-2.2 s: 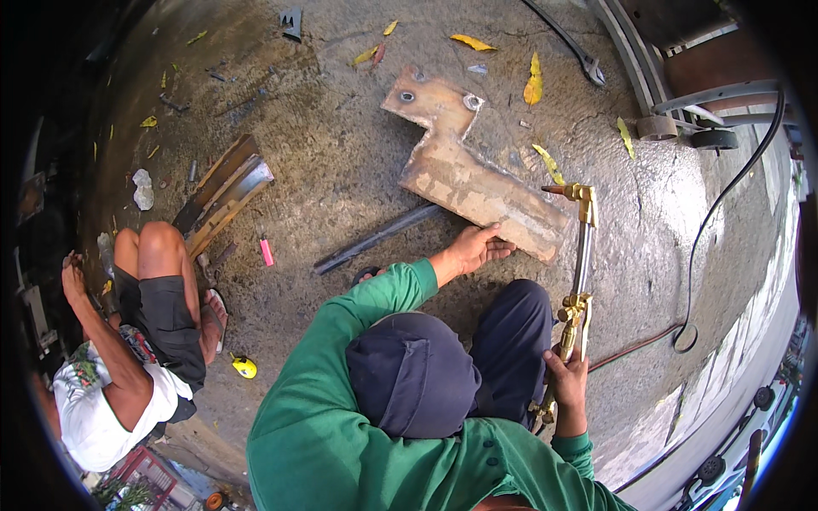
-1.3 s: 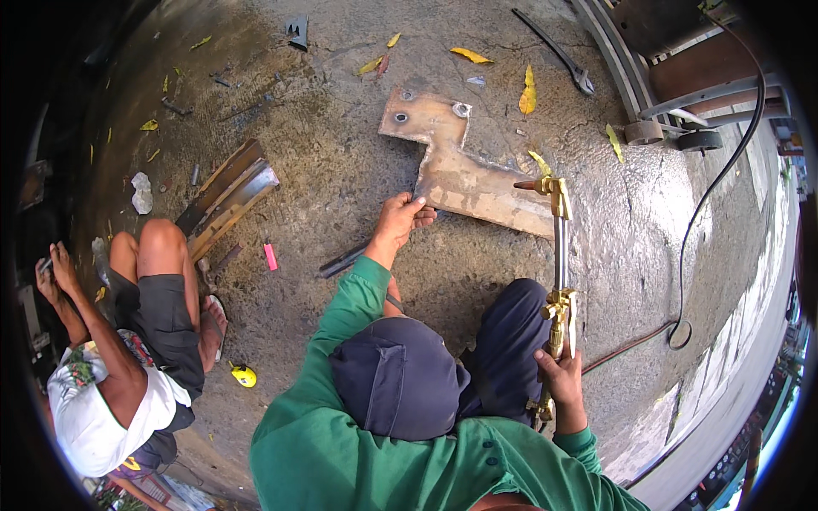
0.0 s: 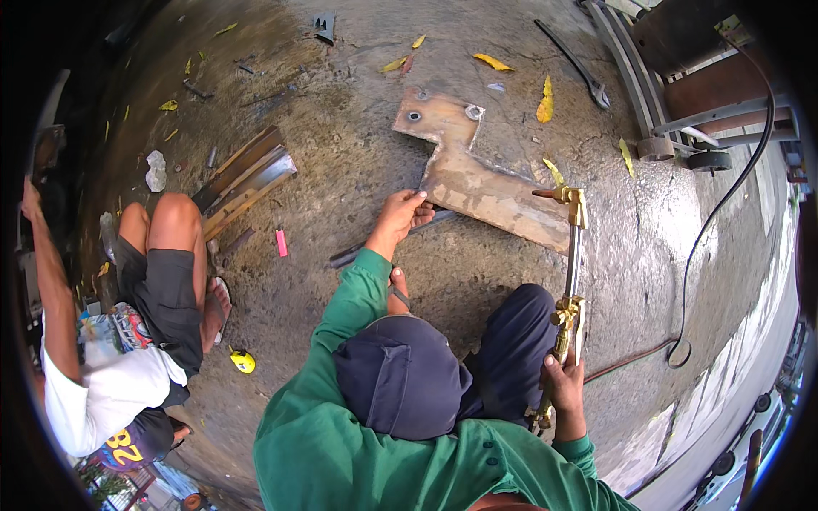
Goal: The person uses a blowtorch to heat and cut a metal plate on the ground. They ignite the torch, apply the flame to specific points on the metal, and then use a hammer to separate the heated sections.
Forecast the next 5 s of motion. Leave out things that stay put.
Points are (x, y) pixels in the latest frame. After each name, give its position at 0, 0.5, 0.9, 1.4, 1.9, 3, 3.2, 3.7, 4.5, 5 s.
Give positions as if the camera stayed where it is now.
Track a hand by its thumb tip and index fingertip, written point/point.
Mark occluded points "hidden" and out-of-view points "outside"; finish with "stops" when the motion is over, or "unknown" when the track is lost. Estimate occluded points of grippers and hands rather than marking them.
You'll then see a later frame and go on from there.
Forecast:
brass cutting torch: (570, 310) (584, 301) (617, 289) (678, 276) (682, 304) (657, 303) (652, 306) (653, 313) (667, 323) (642, 330)
pink lighter: (281, 243) (281, 243) (313, 247) (424, 260) hidden hidden hidden (546, 420) (585, 384) (604, 277)
left hand: (422, 192)/(426, 198) (420, 193)/(422, 196) (282, 237)/(276, 226) (446, 274)/(433, 259) (579, 403)/(577, 382) (571, 435)/(569, 417) (567, 432)/(572, 408) (574, 406)/(577, 367) (618, 377)/(590, 350) (628, 228)/(624, 212)
right hand: (546, 356)/(548, 357) (601, 347)/(559, 348) (625, 333)/(580, 333) (709, 286)/(652, 275) (696, 326)/(644, 320) (673, 321)/(623, 321) (675, 317)/(625, 315) (679, 326)/(626, 318) (685, 340)/(639, 334) (656, 357)/(607, 351)

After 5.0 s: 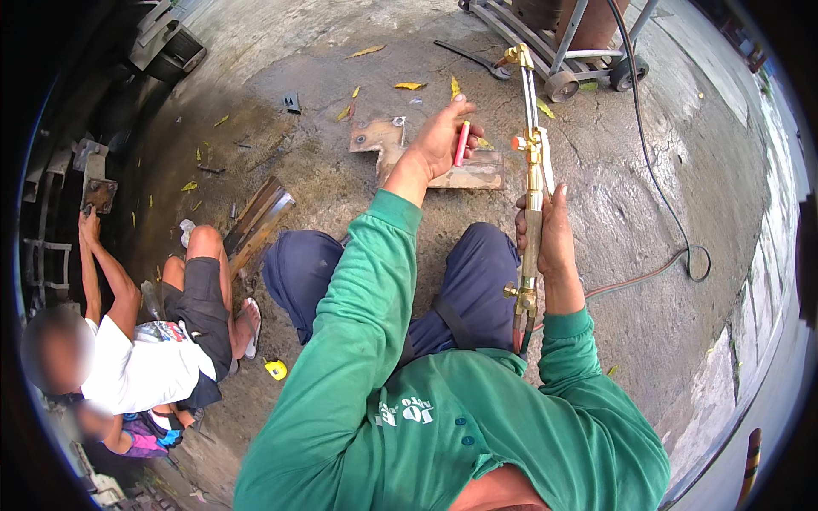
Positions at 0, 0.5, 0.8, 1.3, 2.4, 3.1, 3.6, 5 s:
brass cutting torch: (534, 172) (518, 244) (497, 235) (510, 230) (503, 230) (502, 224) (535, 207) (473, 145)
pink lighter: (461, 143) (438, 158) (443, 151) (451, 141) (444, 146) (437, 150) (327, 211) (289, 269)
left hand: (467, 112)/(473, 110) (445, 155)/(449, 160) (442, 137)/(443, 162) (438, 131)/(444, 154) (439, 137)/(447, 159) (425, 139)/(437, 159) (335, 212)/(332, 216) (484, 253)/(476, 262)
right hand: (566, 188)/(522, 207) (538, 272)/(513, 291) (518, 263)/(500, 281) (524, 260)/(505, 277) (521, 259)/(502, 277) (525, 250)/(503, 270) (564, 231)/(535, 249) (514, 132)/(464, 164)

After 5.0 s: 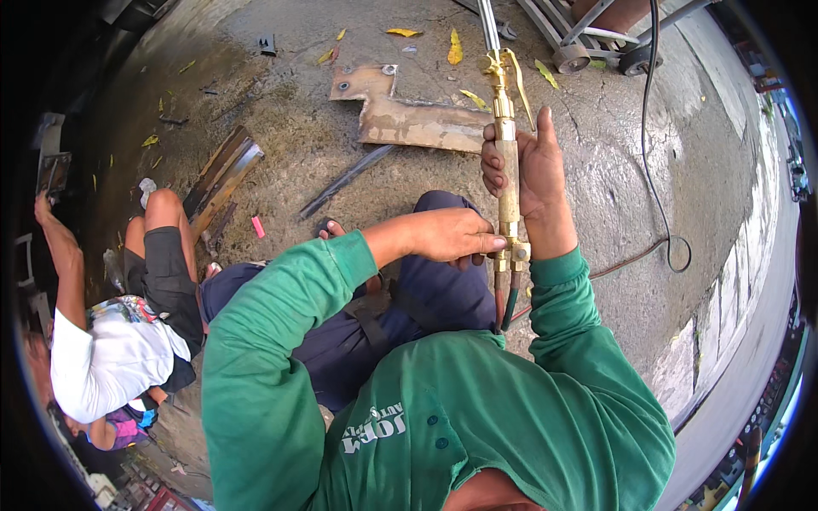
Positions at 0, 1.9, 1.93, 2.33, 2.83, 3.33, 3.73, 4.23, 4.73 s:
brass cutting torch: (504, 115) (504, 166) (510, 162) (533, 173) (531, 182) (523, 186) (522, 189) (514, 183) (480, 144)
left hand: (502, 242)/(484, 246) (393, 334)/(376, 292) (397, 331)/(381, 286) (387, 312)/(373, 282) (366, 313)/(354, 295) (365, 325)/(355, 306) (361, 321)/(354, 300) (340, 331)/(332, 317) (278, 314)/(276, 300)
right hand: (553, 111)/(490, 135) (530, 185)/(503, 210) (535, 186)/(507, 210) (555, 204)/(525, 224) (554, 214)/(525, 231) (543, 215)/(516, 234) (543, 222)/(516, 239) (538, 214)/(509, 235) (511, 168)/(477, 197)

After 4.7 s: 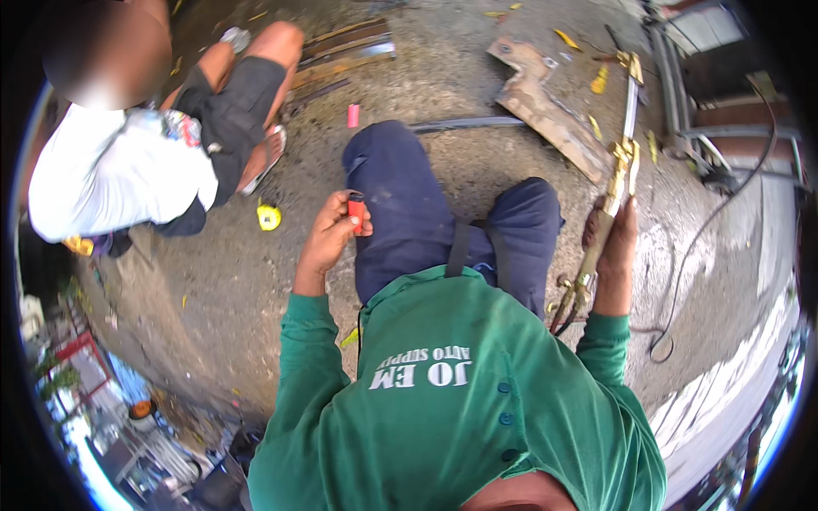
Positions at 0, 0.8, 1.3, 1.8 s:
brass cutting torch: (622, 166) (619, 138) (603, 155) (586, 157)
red lighter: (357, 212) (524, 212) (543, 75) (559, 61)
left hand: (356, 213)/(359, 198) (548, 221)/(533, 220) (548, 78)/(548, 87) (564, 64)/(557, 69)
right hand: (635, 196)/(598, 202) (653, 152)/(599, 141) (615, 187)/(572, 190) (593, 189)/(558, 198)

